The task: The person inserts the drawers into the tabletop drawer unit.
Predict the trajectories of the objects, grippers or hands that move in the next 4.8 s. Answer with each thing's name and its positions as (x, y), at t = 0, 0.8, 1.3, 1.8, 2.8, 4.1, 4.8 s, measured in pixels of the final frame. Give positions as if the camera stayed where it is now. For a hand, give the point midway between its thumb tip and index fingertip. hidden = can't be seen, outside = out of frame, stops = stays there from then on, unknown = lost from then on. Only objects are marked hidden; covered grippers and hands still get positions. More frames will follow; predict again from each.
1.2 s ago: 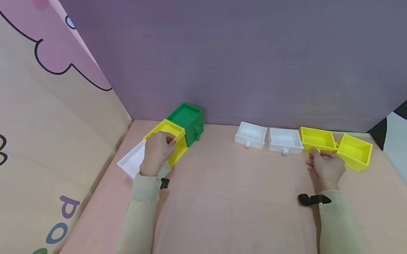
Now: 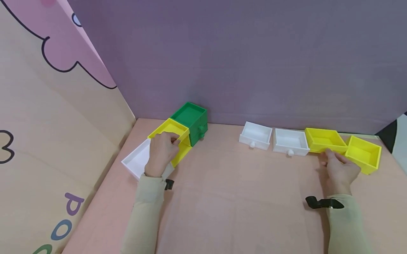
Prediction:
yellow drawer with knob: (326, 140) (326, 135) (308, 135) (279, 145) (238, 166) (208, 169) (193, 161)
right hand: (331, 147) (331, 144) (317, 145) (295, 153) (255, 172) (225, 173) (210, 165)

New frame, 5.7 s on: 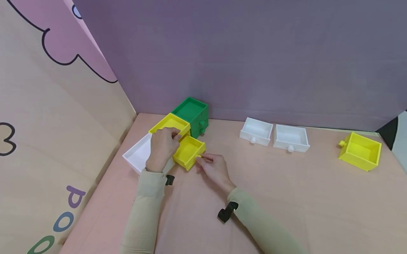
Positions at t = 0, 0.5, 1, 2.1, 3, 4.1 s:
right hand: (205, 156) (206, 158) (206, 158) (201, 153) (195, 150) (195, 149)

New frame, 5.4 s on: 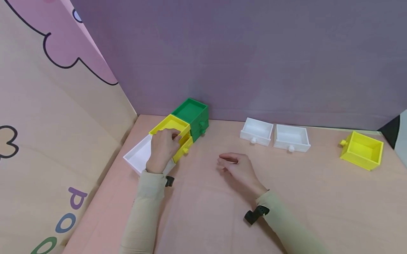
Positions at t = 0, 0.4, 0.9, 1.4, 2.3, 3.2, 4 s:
right hand: (227, 157) (239, 158) (264, 154) (292, 148) (346, 138) (344, 146) (350, 161)

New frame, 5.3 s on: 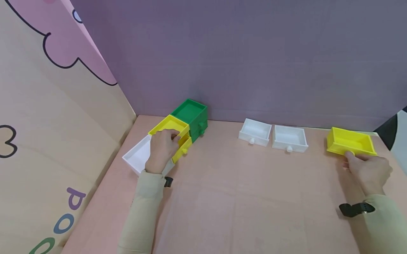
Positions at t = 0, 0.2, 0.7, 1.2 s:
yellow drawer with knob: (351, 143) (349, 140) (329, 136) (303, 140)
right hand: (355, 154) (352, 153) (334, 148) (311, 153)

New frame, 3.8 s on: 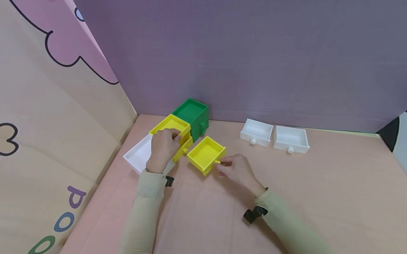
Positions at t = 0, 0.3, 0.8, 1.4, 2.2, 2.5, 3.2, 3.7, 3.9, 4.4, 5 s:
yellow drawer with knob: (206, 155) (200, 152) (194, 150) (191, 148) (190, 147) (189, 147) (188, 146) (188, 146) stops
right hand: (224, 163) (216, 160) (210, 158) (207, 156) (206, 154) (205, 154) (202, 153) (204, 152) (204, 151) (201, 149) (199, 148)

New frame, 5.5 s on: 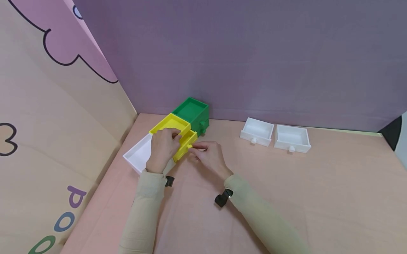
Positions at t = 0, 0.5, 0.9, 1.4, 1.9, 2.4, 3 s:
left hand: (190, 134) (190, 134) (190, 134) (190, 134) (189, 134) (189, 135) (180, 138)
right hand: (197, 146) (197, 147) (197, 146) (195, 145) (193, 143) (195, 144) (213, 147)

